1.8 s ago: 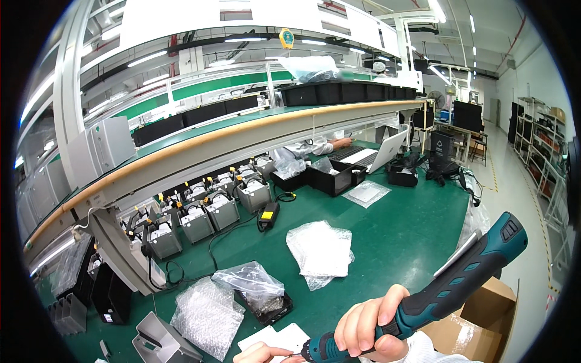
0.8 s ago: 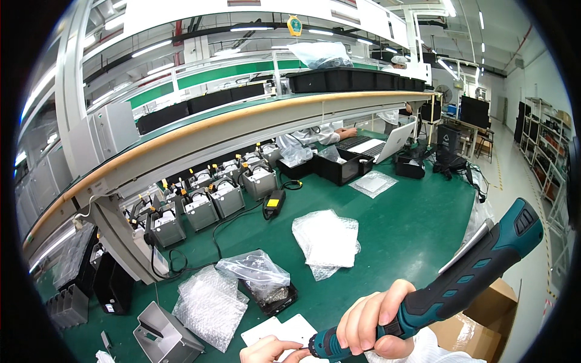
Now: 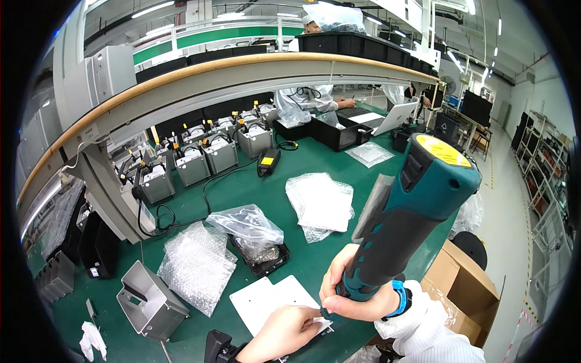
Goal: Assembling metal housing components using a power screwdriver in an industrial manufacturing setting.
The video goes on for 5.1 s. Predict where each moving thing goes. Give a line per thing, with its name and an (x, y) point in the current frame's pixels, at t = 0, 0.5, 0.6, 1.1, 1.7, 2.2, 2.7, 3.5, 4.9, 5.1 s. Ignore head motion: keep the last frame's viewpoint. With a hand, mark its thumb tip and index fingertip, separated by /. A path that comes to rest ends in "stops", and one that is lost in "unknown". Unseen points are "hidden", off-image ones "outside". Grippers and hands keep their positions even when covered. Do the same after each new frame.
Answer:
teal and black power screwdriver: (395, 236) (391, 250) (384, 251) (362, 250) (389, 243) (402, 244) (477, 227) (440, 202) (402, 258) (401, 261)
metal housing with white cover plate: (277, 310) (277, 310) (277, 310) (279, 313) (302, 280) (302, 283) (283, 311) (279, 315) stops
left hand: (321, 325)/(315, 322) (323, 332)/(323, 324) (323, 331)/(324, 321) (305, 308)/(309, 299) (301, 300)/(313, 299) (280, 278)/(268, 282) (256, 323)/(244, 342) (319, 335)/(299, 323) (316, 322)/(319, 303) (316, 322)/(319, 303)
right hand: (325, 301)/(335, 276) (321, 322)/(330, 300) (319, 323)/(326, 304) (314, 326)/(319, 316) (326, 329)/(328, 307) (336, 338)/(332, 316) (420, 291)/(433, 246) (369, 285)/(384, 249) (346, 306)/(359, 278) (344, 312)/(354, 285)

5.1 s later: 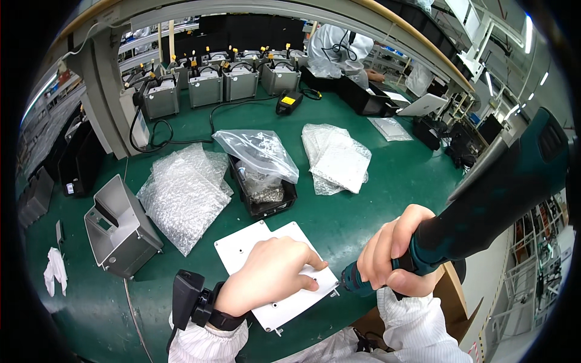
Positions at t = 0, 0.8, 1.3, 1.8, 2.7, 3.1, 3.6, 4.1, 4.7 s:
teal and black power screwdriver: (463, 225) (458, 199) (424, 135) (413, 119) (416, 121) (410, 118) (368, 112) (353, 114) (346, 106)
left hand: (314, 286)/(321, 264) (312, 284)/(319, 263) (274, 212)/(286, 205) (287, 219)/(292, 216) (291, 234)/(293, 219) (298, 237)/(292, 227) (287, 231)/(292, 207) (286, 230)/(291, 202) (271, 220)/(284, 209)
right hand: (379, 279)/(403, 244) (377, 272)/(399, 229) (362, 160)/(379, 138) (352, 148)/(362, 132) (350, 156)/(362, 138) (344, 155)/(357, 138) (304, 161)/(317, 146) (289, 173)/(301, 151) (286, 166)/(296, 161)

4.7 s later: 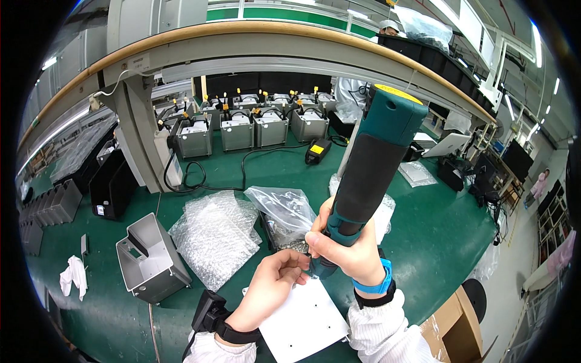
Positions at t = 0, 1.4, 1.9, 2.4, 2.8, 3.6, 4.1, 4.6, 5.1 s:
teal and black power screwdriver: (365, 181) (276, 170) (283, 175) (273, 183) (247, 189) (238, 191) (330, 171) (502, 242) (497, 232)
left hand: (295, 272)/(307, 263) (240, 280)/(242, 277) (250, 291)/(239, 282) (249, 289)/(237, 282) (244, 288)/(228, 287) (250, 293)/(228, 287) (246, 296)/(246, 284) (226, 224)/(244, 231) (256, 174)/(249, 195)
right hand: (310, 236)/(318, 231) (212, 235)/(227, 224) (217, 235)/(232, 225) (210, 242)/(226, 232) (207, 248)/(219, 238) (204, 250)/(215, 242) (238, 240)/(256, 214) (480, 234)/(482, 223) (495, 229)/(488, 220)

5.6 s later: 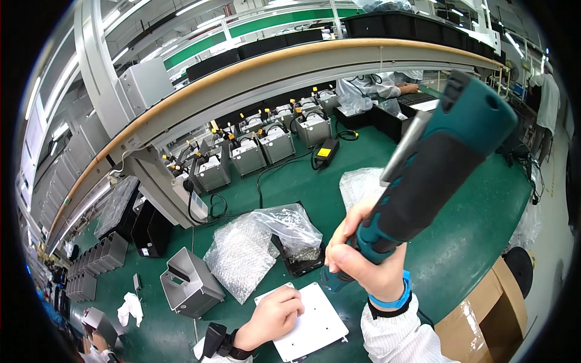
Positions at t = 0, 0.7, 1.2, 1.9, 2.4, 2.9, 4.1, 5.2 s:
teal and black power screwdriver: (419, 186) (335, 203) (331, 201) (316, 199) (316, 199) (318, 197) outside outside
metal housing with white cover plate: (302, 321) (309, 321) (307, 322) (306, 322) (308, 321) (307, 322) (314, 316) (317, 316)
left hand: (294, 309)/(300, 311) (314, 310)/(314, 311) (308, 310)/(310, 313) (317, 314)/(324, 308) (324, 314)/(324, 308) (325, 315)/(325, 308) (329, 310)/(328, 304) (333, 308)/(330, 303)
right hand: (329, 254)/(343, 232) (290, 250)/(301, 241) (287, 254)/(299, 248) (279, 263)/(290, 246) (280, 261)/(285, 242) (281, 256)/(292, 242) outside/(320, 357) outside

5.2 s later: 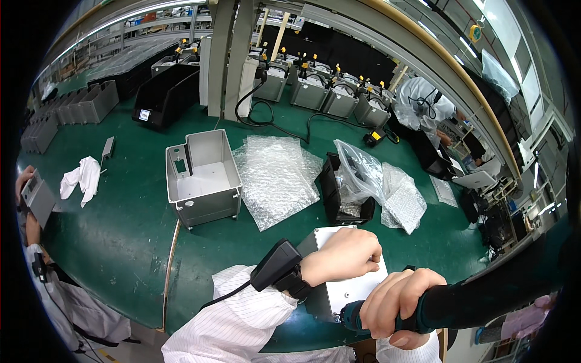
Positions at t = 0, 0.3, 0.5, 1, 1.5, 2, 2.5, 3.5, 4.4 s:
teal and black power screwdriver: (458, 305) (459, 307) (459, 307) (460, 306) (480, 293) (497, 266) (497, 265) (490, 265) (441, 162)
right hand: (389, 344)/(410, 306) (387, 344)/(412, 306) (390, 343)/(411, 308) (392, 344)/(414, 308) (448, 338)/(457, 300) (456, 295)/(465, 272) (434, 297)/(449, 274) (427, 295)/(443, 274) (391, 181)/(404, 172)

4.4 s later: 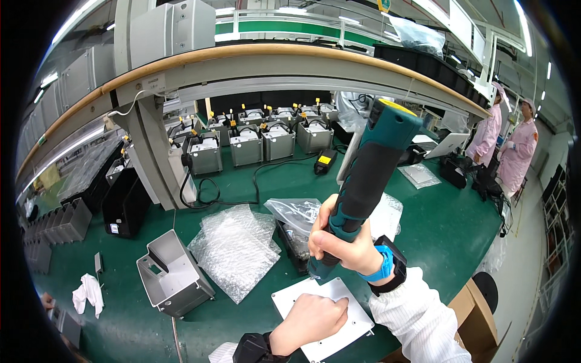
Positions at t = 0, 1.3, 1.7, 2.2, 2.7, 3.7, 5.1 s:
teal and black power screwdriver: (365, 189) (348, 189) (349, 191) (375, 177) (304, 199) (280, 198) (377, 215)
right hand: (312, 237)/(323, 222) (303, 241)/(314, 232) (305, 239)/(314, 236) (315, 232)/(323, 216) (255, 260)/(263, 247) (244, 260)/(254, 254) (381, 232)/(394, 218)

